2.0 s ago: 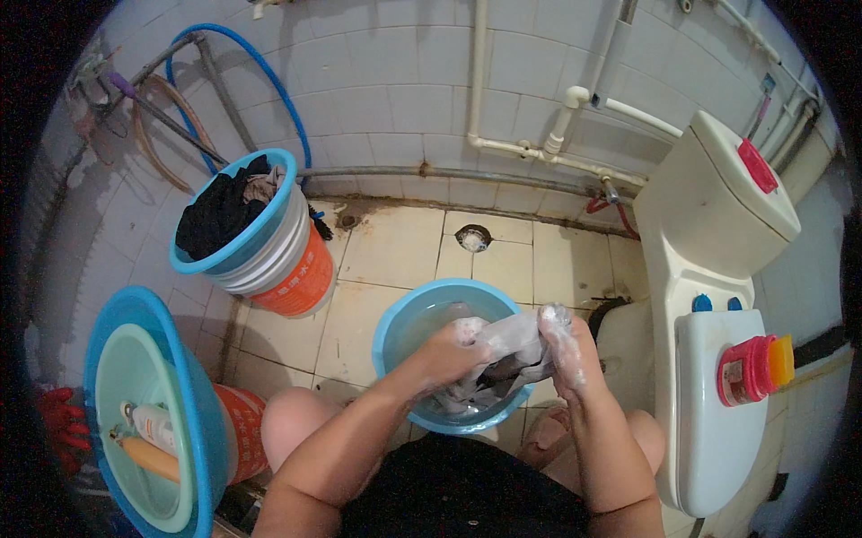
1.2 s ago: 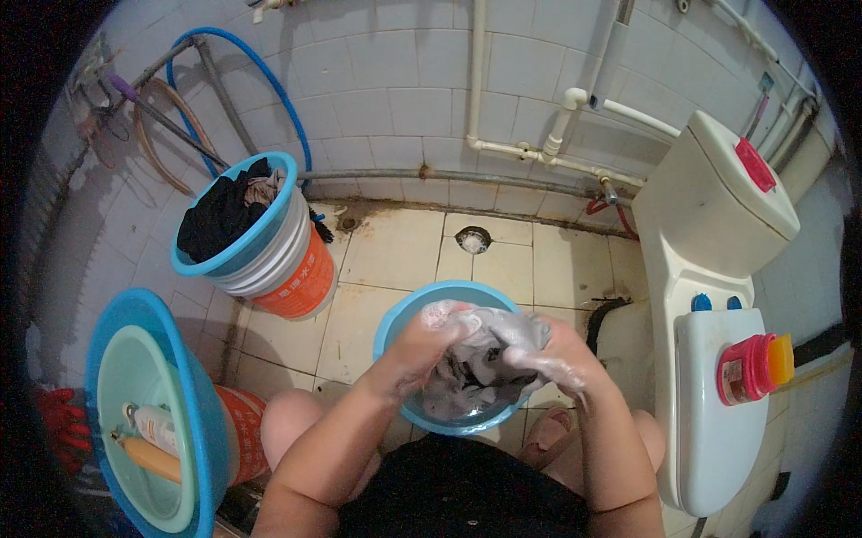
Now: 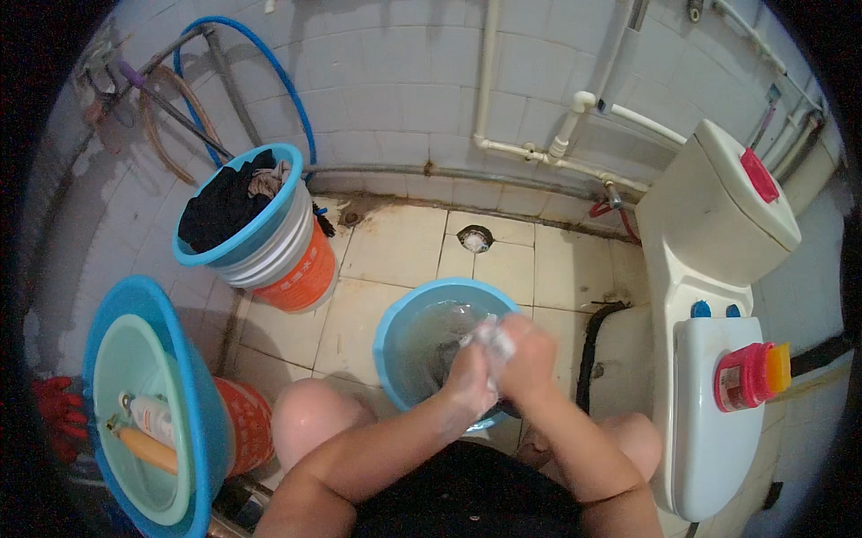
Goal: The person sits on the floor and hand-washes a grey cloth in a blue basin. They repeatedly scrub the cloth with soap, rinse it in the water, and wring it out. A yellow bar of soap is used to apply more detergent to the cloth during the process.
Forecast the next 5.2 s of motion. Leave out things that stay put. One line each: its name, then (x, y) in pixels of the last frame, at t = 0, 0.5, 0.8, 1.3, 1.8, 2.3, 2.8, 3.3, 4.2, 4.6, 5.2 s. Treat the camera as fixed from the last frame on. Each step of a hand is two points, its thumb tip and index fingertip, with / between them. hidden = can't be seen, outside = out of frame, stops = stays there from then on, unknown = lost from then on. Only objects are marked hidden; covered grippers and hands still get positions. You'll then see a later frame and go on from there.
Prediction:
grey cloth: (482, 350) (491, 343) (455, 351) (481, 359) (488, 341) (474, 359) (464, 355) (481, 357) (546, 355) (541, 346) (491, 358)
left hand: (484, 312)/(502, 332) (445, 294)/(475, 302) (467, 334)/(487, 337) (466, 319)/(495, 323) (459, 306)/(457, 286) (463, 308)/(483, 331) (481, 328)/(505, 329) (480, 307)/(487, 300) (521, 390)/(518, 337) (496, 333)/(497, 326) (515, 341)/(507, 308)
right hand: (482, 338)/(498, 345) (529, 294)/(523, 301) (460, 370)/(462, 361) (498, 317)/(494, 316) (528, 309)/(534, 297) (468, 369)/(472, 369) (475, 353)/(480, 345) (484, 333)/(497, 308) (614, 305)/(584, 285) (668, 273)/(644, 268) (525, 304)/(518, 299)

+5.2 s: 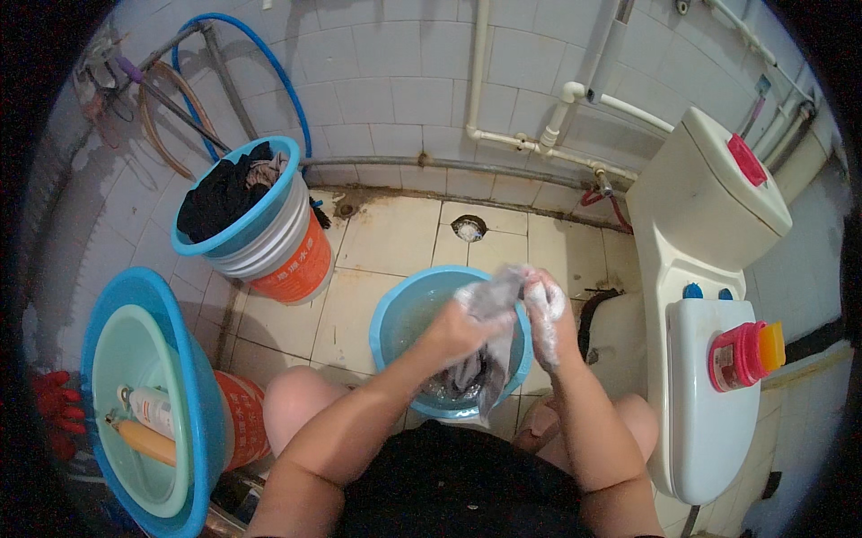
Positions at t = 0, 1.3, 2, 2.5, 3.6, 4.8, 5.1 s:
grey cloth: (490, 336) (473, 317) (493, 302) (444, 275) (449, 294) (452, 329) (459, 320)
left hand: (513, 318)/(505, 289) (467, 290)/(483, 290) (433, 265)/(457, 266) (407, 239)/(447, 230) (356, 224)/(365, 217) (405, 246)/(422, 252) (394, 246)/(408, 250)
right hand: (522, 282)/(515, 279) (474, 322)/(485, 313) (558, 256)/(541, 249) (470, 349)/(473, 300) (556, 256)/(535, 249) (533, 314)/(538, 309) (545, 279)/(533, 278)

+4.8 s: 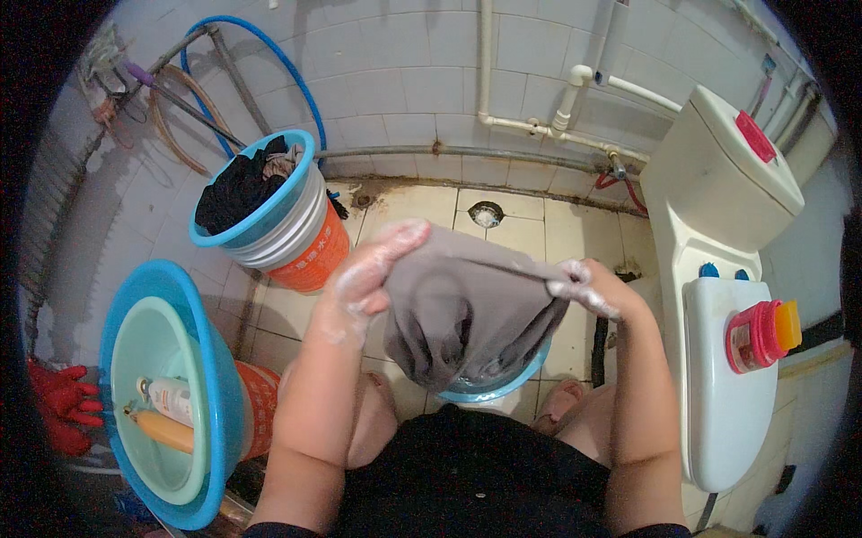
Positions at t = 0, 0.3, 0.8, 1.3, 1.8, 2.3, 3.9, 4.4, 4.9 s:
grey cloth: (469, 307) (476, 297) (501, 311) (479, 318) (480, 283) (486, 299) (505, 321) (500, 322) (495, 323)
yellow soap bar: (788, 324) (788, 324) (788, 324) (788, 324) (788, 324) (788, 324) (788, 324) (782, 311) (820, 289)
left hand: (420, 224)/(437, 230) (410, 225)/(423, 230) (446, 278)/(469, 263) (444, 257)/(481, 253) (458, 248)/(482, 244) (447, 256)/(465, 237) (478, 253)/(517, 253) unknown
right hand: (549, 291)/(554, 288) (559, 256)/(548, 256) (548, 248)/(544, 249) (498, 314)/(515, 297) (481, 317)/(503, 282) (512, 292)/(510, 264) (785, 344)/(807, 326) (773, 322)/(788, 310) (825, 290)/(836, 280)

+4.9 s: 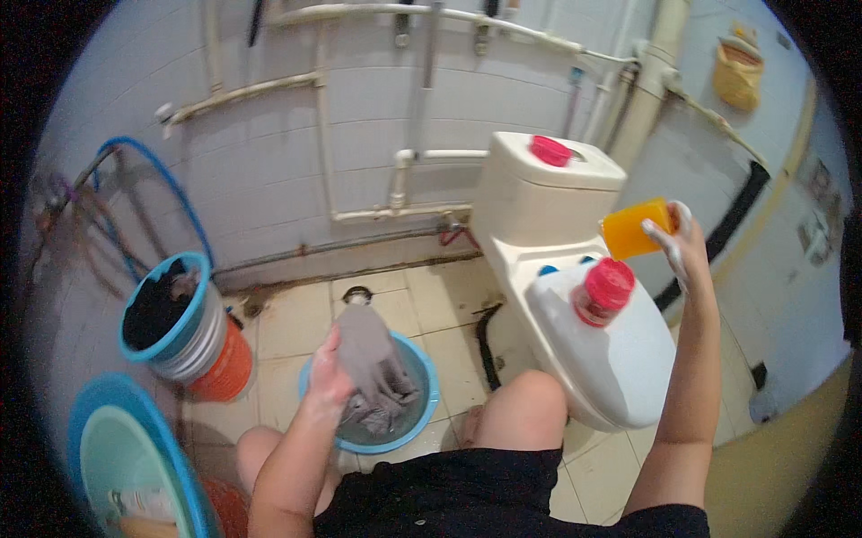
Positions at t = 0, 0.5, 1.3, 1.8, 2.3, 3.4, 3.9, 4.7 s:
grey cloth: (374, 369) (359, 398) (371, 364) (363, 372) (370, 379) (352, 359) (346, 350) (359, 327)
yellow soap bar: (637, 229) (355, 348) (373, 294) (362, 314) (373, 311) (357, 391) (352, 412) (342, 363)
left hand: (337, 323)/(367, 315) (322, 321)/(357, 310) (338, 336)/(366, 326) (331, 332)/(361, 324) (344, 346)/(371, 342) (318, 328)/(338, 323) (312, 322)/(336, 312) (324, 327)/(357, 308)
right hand: (643, 226)/(657, 212) (358, 380)/(356, 327) (362, 326)/(375, 278) (352, 339)/(376, 291) (356, 332)/(373, 294) (351, 396)/(352, 377) (348, 423)/(336, 388) (340, 382)/(338, 328)

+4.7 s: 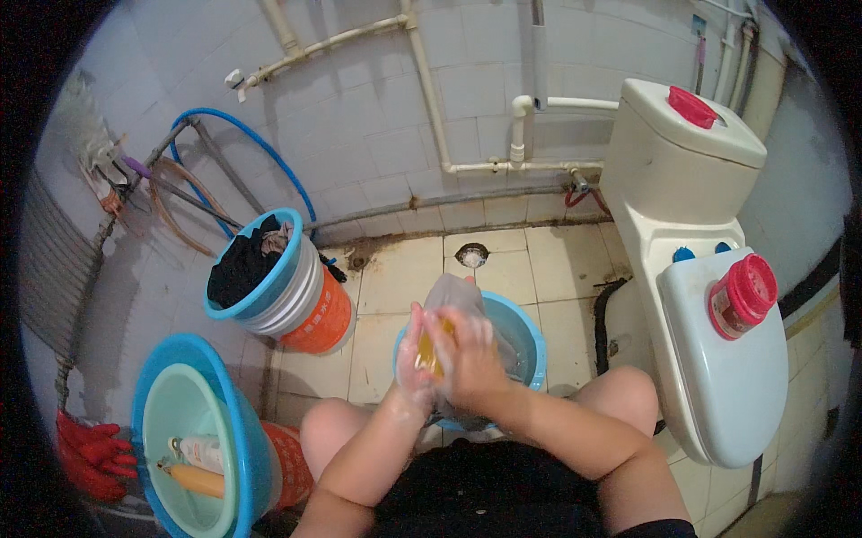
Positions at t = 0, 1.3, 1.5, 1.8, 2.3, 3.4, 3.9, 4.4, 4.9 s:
grey cloth: (458, 307) (465, 338) (405, 325) (472, 361) (461, 374) (446, 360) (454, 349) (463, 372) (467, 375)
yellow soap bar: (434, 346) (503, 299) (531, 291) (509, 313) (461, 311) (481, 323) (468, 388) (615, 278) (777, 250)
left hand: (415, 305)/(458, 283) (410, 303)/(450, 286) (336, 295)/(382, 268) (441, 317)/(473, 311) (432, 316)/(460, 314) (405, 291)/(432, 298) (436, 302)/(453, 302) stops
right hand: (428, 366)/(432, 307) (526, 253)/(506, 261) (569, 254)/(529, 261) (542, 275)/(511, 284) (444, 333)/(463, 291) (494, 282)/(467, 293) (477, 312)/(447, 314) (677, 238)/(630, 221) (779, 224)/(790, 199)

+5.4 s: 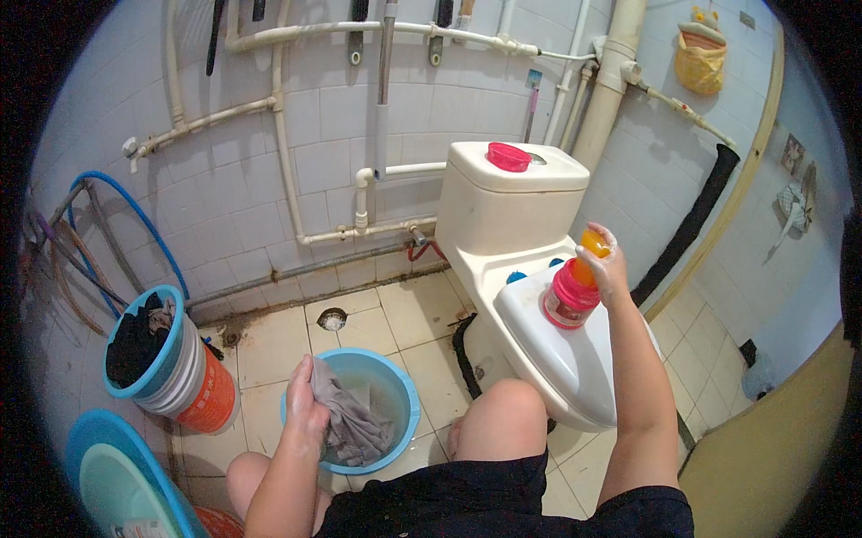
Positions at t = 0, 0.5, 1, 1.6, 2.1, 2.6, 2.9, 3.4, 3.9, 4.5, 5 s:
grey cloth: (349, 417) (351, 419) (351, 420) (350, 419) (350, 419) (339, 419) (338, 411) (331, 392) (328, 384) (325, 406) (356, 380)
yellow soap bar: (589, 256) (584, 264) (586, 267) (586, 267) (584, 268) (475, 260) (424, 306) (434, 353) (429, 369) stops
pink plastic jar: (571, 296) (571, 296) (571, 296) (573, 296) (571, 295) (458, 294) (421, 327) (427, 363) (432, 380) stops
left hand: (309, 359)/(319, 359) (309, 358)/(322, 359) (309, 359)/(323, 361) (310, 361)/(322, 363) (311, 362)/(322, 364) (308, 359)/(319, 359) (305, 357)/(315, 357) (303, 349)/(315, 349) (306, 343)/(315, 344) (304, 357)/(308, 359) (332, 381)/(337, 369)
right hand: (580, 250)/(588, 229) (581, 257)/(585, 244) (604, 259)/(608, 253) (600, 277)/(601, 273) (596, 275)/(597, 276) (496, 265)/(500, 265) (444, 310)/(455, 305) (442, 360)/(453, 363) (455, 375)/(466, 382) (357, 394)/(358, 386) (385, 301)/(384, 308)

